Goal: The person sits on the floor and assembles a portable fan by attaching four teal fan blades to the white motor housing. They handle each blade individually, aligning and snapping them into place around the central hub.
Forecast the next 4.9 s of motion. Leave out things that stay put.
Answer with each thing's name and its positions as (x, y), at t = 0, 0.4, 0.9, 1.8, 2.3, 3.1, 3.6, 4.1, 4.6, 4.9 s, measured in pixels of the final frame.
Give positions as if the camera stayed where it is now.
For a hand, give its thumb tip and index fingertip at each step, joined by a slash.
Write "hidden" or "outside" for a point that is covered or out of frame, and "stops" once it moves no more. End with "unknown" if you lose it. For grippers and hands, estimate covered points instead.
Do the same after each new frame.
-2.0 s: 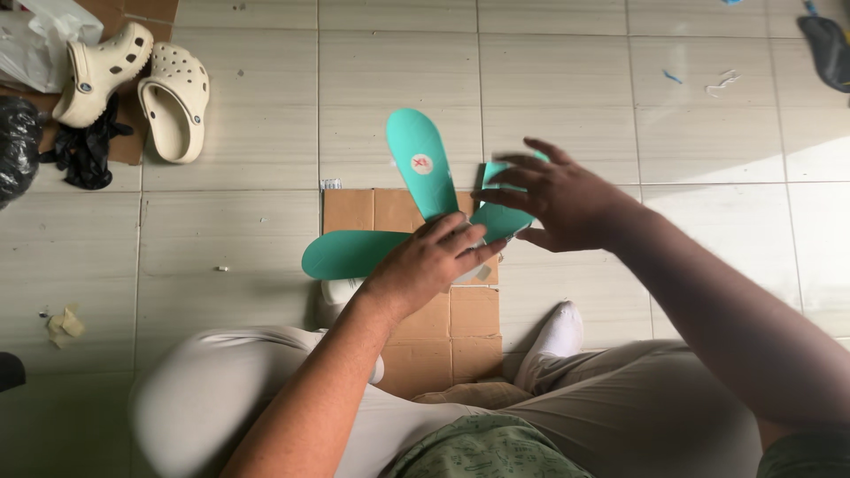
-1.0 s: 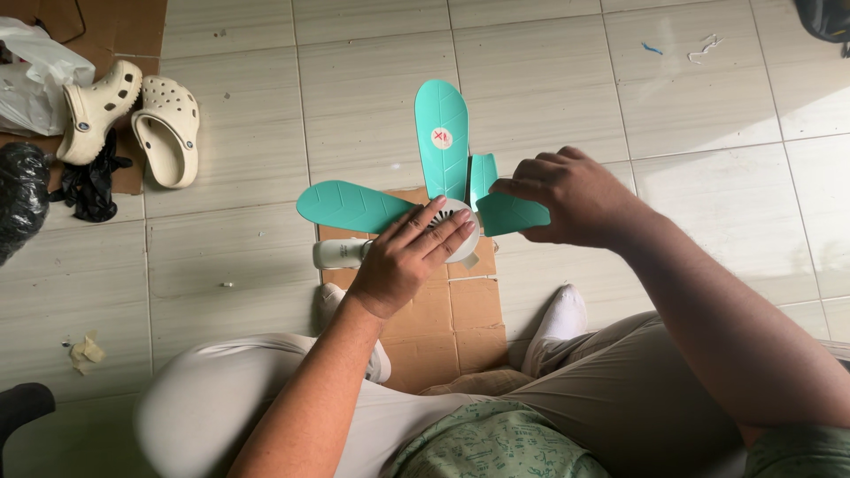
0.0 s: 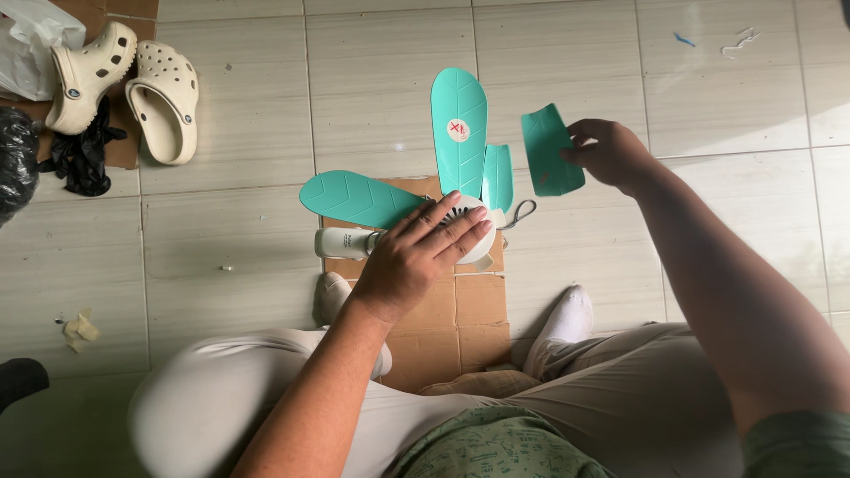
white fan motor housing: (467, 231) (466, 215) (469, 212) (471, 247) (462, 240) (465, 231) stops
teal fan blade: (551, 151) (512, 179) (507, 181) (513, 167) stops
teal fan blade with round sticker: (458, 131) (459, 117) (467, 116) (546, 205) (579, 215) (556, 230) stops
teal fan blade: (357, 199) (362, 185) (371, 179) (441, 157) (474, 132) (495, 128) stops
left hand: (458, 243)/(489, 222) (460, 230)/(490, 210) (466, 228)/(494, 205) (464, 263)/(498, 247) (462, 259)/(475, 197) (453, 242)/(479, 197) stops
right hand: (565, 155)/(566, 138) (523, 181)/(529, 177) (513, 182)/(527, 174) (531, 245)/(497, 194) (519, 259)/(505, 209) (512, 253)/(486, 208) (511, 257)/(485, 210) (509, 257)/(485, 209) (507, 262)/(483, 208) (509, 255)/(484, 209)

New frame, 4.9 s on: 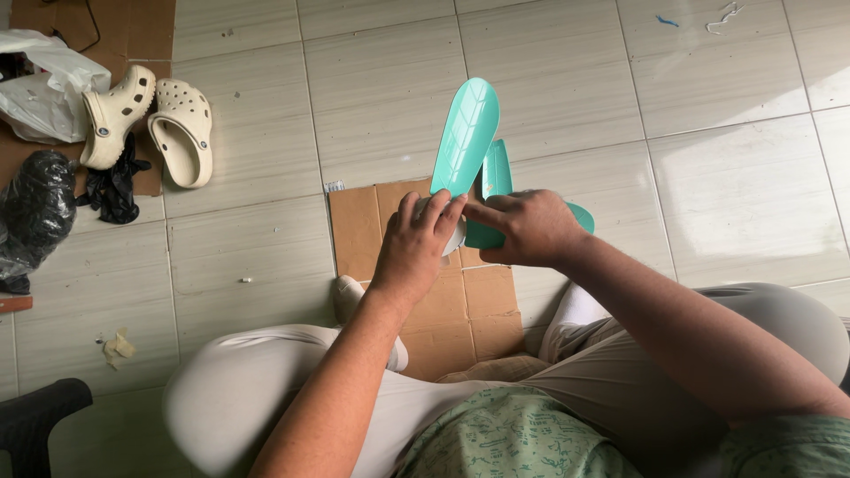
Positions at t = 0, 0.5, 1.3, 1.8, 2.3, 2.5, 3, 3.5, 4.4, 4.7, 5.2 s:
white fan motor housing: (446, 226) (417, 216) (408, 214) (411, 214) (411, 214) (416, 210) (424, 199) (430, 197) (447, 221) (450, 227) (432, 211)
teal fan blade with round sticker: (529, 223) (488, 194) (480, 184) (483, 184) (521, 140) (523, 128) (506, 162) (492, 165) (484, 170) stops
teal fan blade: (466, 135) (411, 124) (394, 124) (399, 122) (395, 123) (406, 118) (419, 109) (435, 111) (508, 172) (535, 187) (521, 192)
left hand: (435, 242)/(460, 194) (412, 228)/(422, 180) (412, 238)/(408, 179) (416, 234)/(412, 177) (413, 234)/(408, 179) (415, 229)/(415, 173) (428, 225)/(425, 161) (423, 213)/(435, 160) (437, 226)/(467, 191) (438, 232)/(472, 207) (434, 233)/(447, 175)
right hand: (490, 247)/(462, 206) (501, 194)/(506, 158) (530, 159)/(534, 157) (540, 162)/(544, 157) (570, 131)/(571, 135) (563, 149)/(568, 138) (515, 194)/(522, 192) (503, 201)/(509, 200) (506, 220)/(460, 144) (529, 223)/(492, 175) (503, 224)/(485, 176)

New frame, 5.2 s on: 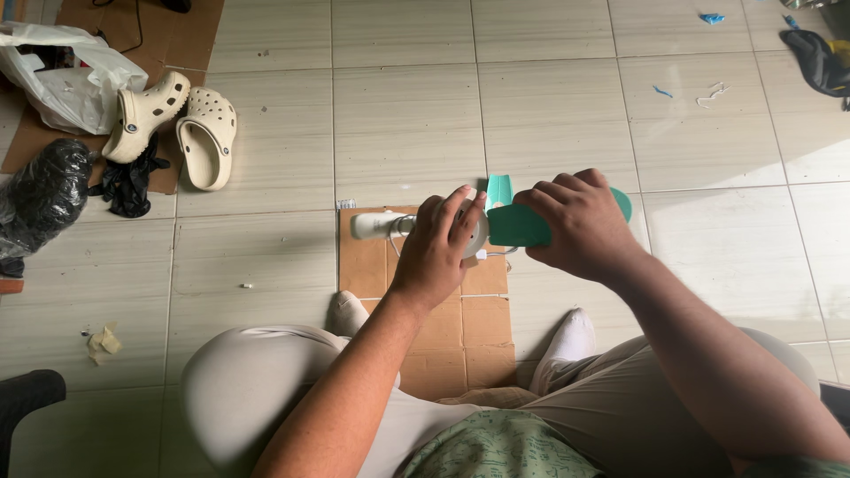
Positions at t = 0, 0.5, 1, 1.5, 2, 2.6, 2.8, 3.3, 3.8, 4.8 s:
teal fan blade: (551, 219) (532, 235) (529, 238) (532, 238) (549, 247) (557, 255) (554, 249) (568, 210) (529, 213) (504, 219)
left hand: (464, 249)/(487, 197) (469, 252)/(481, 204) (458, 251)/(482, 209) (455, 248)/(484, 211) (460, 256)/(492, 210) (459, 253)/(490, 220) (462, 257)/(489, 220) (449, 246)/(477, 209) (451, 240)/(475, 201) (452, 232)/(476, 198)
right hand: (530, 247)/(519, 202) (512, 257)/(508, 207) (522, 255)/(504, 208) (522, 256)/(509, 210) (498, 270)/(495, 224) (508, 272)/(493, 236) (507, 265)/(492, 232) (564, 188)/(558, 142) (538, 204)/(544, 203) (512, 207)/(523, 203)

